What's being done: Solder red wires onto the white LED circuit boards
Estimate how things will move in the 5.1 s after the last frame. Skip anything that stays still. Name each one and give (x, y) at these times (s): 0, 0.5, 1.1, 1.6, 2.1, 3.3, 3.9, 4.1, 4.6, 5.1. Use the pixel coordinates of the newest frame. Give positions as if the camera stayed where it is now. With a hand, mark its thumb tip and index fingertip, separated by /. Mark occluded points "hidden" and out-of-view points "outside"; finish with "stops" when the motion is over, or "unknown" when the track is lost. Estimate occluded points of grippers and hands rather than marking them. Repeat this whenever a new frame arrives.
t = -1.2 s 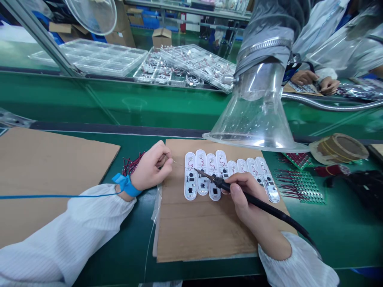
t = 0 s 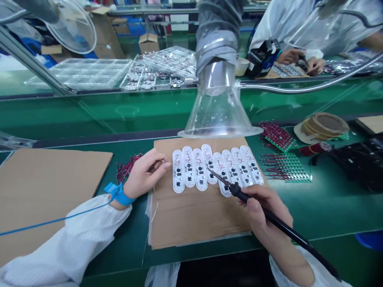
black soldering iron: (254, 204) (268, 209) (263, 211) (261, 209) (257, 207) (253, 217) (250, 215) (251, 214) (247, 215) (250, 214)
thin solder wire: (170, 163) (198, 174) (199, 176) (199, 175) (198, 175) (190, 179) (190, 180) (190, 180) (190, 179) (184, 174)
left hand: (167, 162)/(169, 165) (194, 171)/(196, 175) (196, 174)/(198, 179) (195, 174)/(197, 178) (195, 174)/(196, 179) (187, 179)/(188, 184) (187, 179)/(188, 184) (187, 179)/(188, 184) (187, 179)/(188, 185) (182, 174)/(182, 177)
right hand: (244, 196)/(242, 190) (258, 197)/(252, 197) (249, 199)/(246, 198) (248, 199)/(246, 198) (245, 199)/(243, 197) (242, 205)/(239, 204) (238, 204)/(235, 203) (239, 204)/(235, 203) (235, 205)/(232, 205) (239, 205)/(235, 203)

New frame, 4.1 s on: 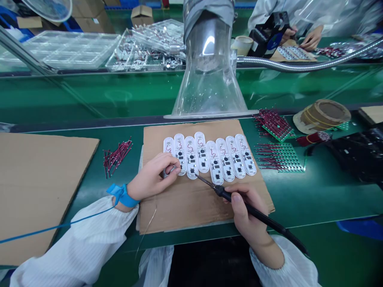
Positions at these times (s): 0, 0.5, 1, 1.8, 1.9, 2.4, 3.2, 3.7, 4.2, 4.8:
black soldering iron: (241, 203) (236, 204) (239, 203) (226, 196) (227, 196) (226, 197) (222, 196) (220, 197) (213, 199) (213, 198)
thin solder wire: (180, 168) (180, 168) (174, 163) (168, 164) (168, 164) (168, 165) (168, 166) (168, 166) (157, 168) (158, 169)
left hand: (177, 168)/(178, 173) (177, 168)/(178, 174) (171, 163)/(172, 166) (167, 165)/(166, 166) (167, 165)/(166, 167) (167, 166)/(166, 168) (166, 167)/(165, 169) (165, 168)/(166, 169) (157, 167)/(152, 169) (157, 170)/(151, 174)
right hand: (230, 193)/(226, 192) (225, 194)/(222, 194) (229, 194)/(225, 192) (216, 185)/(213, 186) (217, 185)/(213, 186) (216, 185)/(211, 186) (210, 187)/(208, 186) (207, 189)/(205, 187) (206, 190)/(202, 188) (205, 189)/(201, 190)

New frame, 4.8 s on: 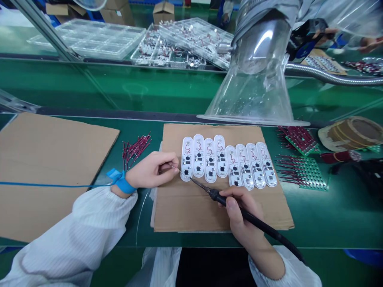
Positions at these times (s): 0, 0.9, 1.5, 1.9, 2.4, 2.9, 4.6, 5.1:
black soldering iron: (235, 207) (231, 208) (231, 207) (228, 208) (317, 212) (330, 238) outside outside
thin solder wire: (178, 169) (177, 170) (176, 170) (176, 171) (163, 154) hidden hidden hidden
brown cardboard sheet: (218, 178) (218, 178) (218, 178) (218, 178) (218, 178) (215, 188) (240, 188) (240, 188)
left hand: (177, 169)/(171, 173) (175, 171)/(169, 174) (175, 171)/(168, 175) (175, 171)/(168, 175) (163, 154)/(155, 164) unknown
right hand: (225, 196)/(221, 197) (220, 197)/(217, 197) (219, 201)/(216, 195) (217, 203)/(215, 196) (293, 208)/(284, 204) (286, 223)/(289, 217) outside unknown

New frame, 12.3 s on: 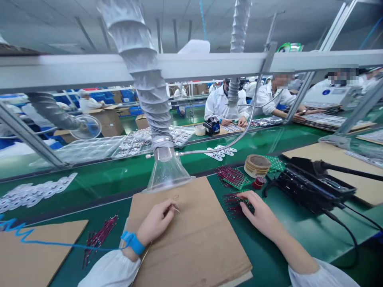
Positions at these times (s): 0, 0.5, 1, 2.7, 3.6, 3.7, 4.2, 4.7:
thin solder wire: (175, 207) (163, 210) (162, 207) (167, 209) (167, 211) (167, 205) (170, 205) (167, 214)
white oval LED board: hidden hidden hidden (173, 229) (168, 233) (169, 227) (166, 224) (164, 234)
white oval LED board: hidden hidden hidden (166, 207) (166, 207) (166, 207) (166, 211) (170, 225)
white oval LED board: hidden hidden hidden (187, 151) (175, 210) (175, 210) (175, 210) (176, 218)
white oval LED board: hidden hidden hidden hidden (190, 159) (193, 163) (193, 208) (193, 215)
left hand: (173, 207)/(176, 212) (162, 209)/(157, 221) (162, 207)/(158, 219) (165, 210)/(169, 215) (168, 219)/(171, 211) (167, 217)/(170, 210) (166, 211)/(173, 204) (167, 220)/(169, 217)
right hand: (242, 200)/(238, 198) (216, 179)/(213, 175) (202, 160)/(204, 157) (194, 159)/(198, 157) (189, 160)/(190, 158) (192, 165)/(194, 164) (196, 212)/(195, 212) (189, 241)/(187, 222)

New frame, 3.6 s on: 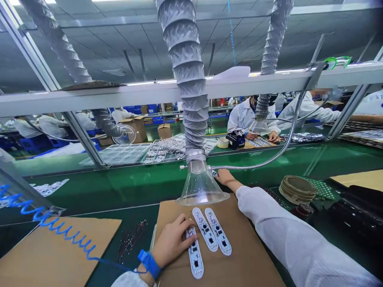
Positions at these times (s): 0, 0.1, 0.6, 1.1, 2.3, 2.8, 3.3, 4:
black soldering iron: outside outside outside outside outside outside (334, 223) (286, 257)
thin solder wire: (193, 226) (192, 219) (196, 221) (194, 230) (191, 238) (184, 228) (185, 222) (184, 228)
white oval LED board: (194, 252) (194, 245) (192, 241) (191, 253) (186, 245) (190, 245) stops
white oval LED board: (205, 230) (205, 230) (202, 229) (203, 244) (201, 247) stops
white oval LED board: (218, 231) (218, 231) (218, 231) (211, 238) (211, 242) stops
white oval LED board: (214, 173) (217, 178) (220, 228) (220, 237) (221, 241) stops
left hand: (194, 236)/(197, 228) (193, 233)/(195, 226) (192, 227)/(198, 220) (194, 236)/(195, 234) (192, 238)/(187, 248) (187, 230)/(182, 239) (186, 223)/(182, 228) (185, 228)/(182, 233)
right hand: (213, 173)/(214, 172) (216, 180)/(218, 179) (224, 234)/(223, 234) (217, 268)/(215, 244) (265, 262)/(279, 280) unknown

